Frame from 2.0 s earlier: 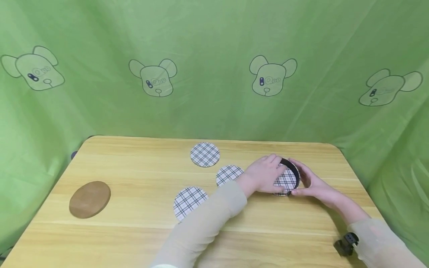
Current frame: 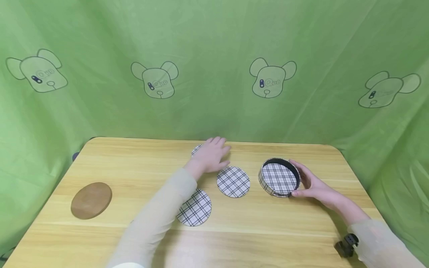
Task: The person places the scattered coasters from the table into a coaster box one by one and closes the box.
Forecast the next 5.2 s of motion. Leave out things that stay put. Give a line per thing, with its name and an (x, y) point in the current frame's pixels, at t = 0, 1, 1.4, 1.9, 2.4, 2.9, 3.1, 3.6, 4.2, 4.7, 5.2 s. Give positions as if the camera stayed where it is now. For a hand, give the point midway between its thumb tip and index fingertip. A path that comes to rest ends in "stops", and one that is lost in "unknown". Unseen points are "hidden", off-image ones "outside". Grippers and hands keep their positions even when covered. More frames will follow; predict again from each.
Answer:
round plaid coaster: (204, 155) (206, 156) (207, 156) (207, 156) (206, 156) (211, 157) (214, 158) (227, 161) (245, 167) (257, 171) (266, 173)
left hand: (241, 154) (229, 155) (229, 155) (228, 155) (228, 156) (233, 156) (236, 158) (250, 163) (266, 170) (277, 173) (285, 176)

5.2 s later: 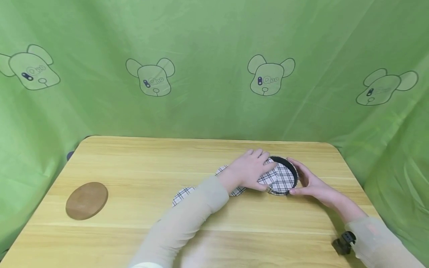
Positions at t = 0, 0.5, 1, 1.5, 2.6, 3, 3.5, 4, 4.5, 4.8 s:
round plaid coaster: (264, 171) (269, 172) (277, 173) stops
left hand: (283, 174) (288, 175) (297, 175) (301, 177) (297, 177) (290, 173) (277, 172) (265, 174) (248, 185) (236, 194)

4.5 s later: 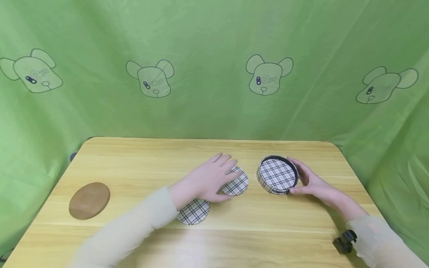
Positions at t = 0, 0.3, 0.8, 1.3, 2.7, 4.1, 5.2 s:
round plaid coaster: (192, 207) (192, 207) (192, 207) (192, 207) (191, 205) (206, 198) (229, 188)
left hand: (248, 184) (236, 193) (223, 209) (215, 212) (213, 211) (228, 203) (250, 193)

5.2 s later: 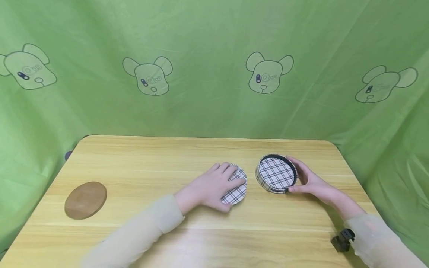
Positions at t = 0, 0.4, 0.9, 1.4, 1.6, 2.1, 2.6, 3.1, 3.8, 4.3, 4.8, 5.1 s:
round plaid coaster: (228, 188) (241, 184) (252, 179) (262, 176) (266, 175) (273, 173) (277, 173) stops
left hand: (249, 192) (261, 189) (270, 184) (281, 180) (285, 179) (293, 176) (295, 176) (295, 177) (296, 177) (293, 175) (285, 172) (281, 171)

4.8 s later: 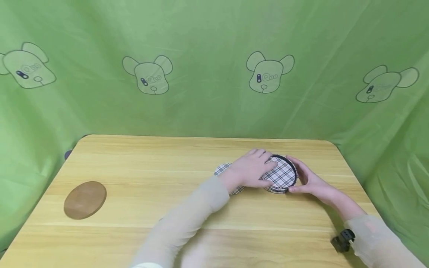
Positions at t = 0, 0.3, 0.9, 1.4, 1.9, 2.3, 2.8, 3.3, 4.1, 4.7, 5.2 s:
round plaid coaster: (230, 179) (230, 179) (230, 179) (230, 179) (230, 179) (230, 179) (231, 179) (231, 179) (231, 179) (236, 177) (242, 174)
left hand: (285, 172) (281, 171) (269, 172) (263, 175) (256, 182) (254, 184) (254, 185) (253, 185) (253, 184) (256, 181) (263, 178)

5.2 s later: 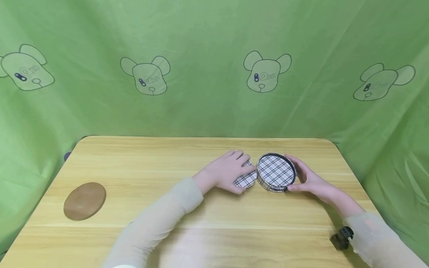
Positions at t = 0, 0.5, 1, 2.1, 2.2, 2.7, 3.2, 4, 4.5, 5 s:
round plaid coaster: (241, 173) (246, 172) (257, 169) (276, 170) stops
left hand: (261, 177) (266, 175) (277, 171) (295, 172) (295, 172) (297, 173) (298, 175) (293, 175) (288, 176) (280, 181)

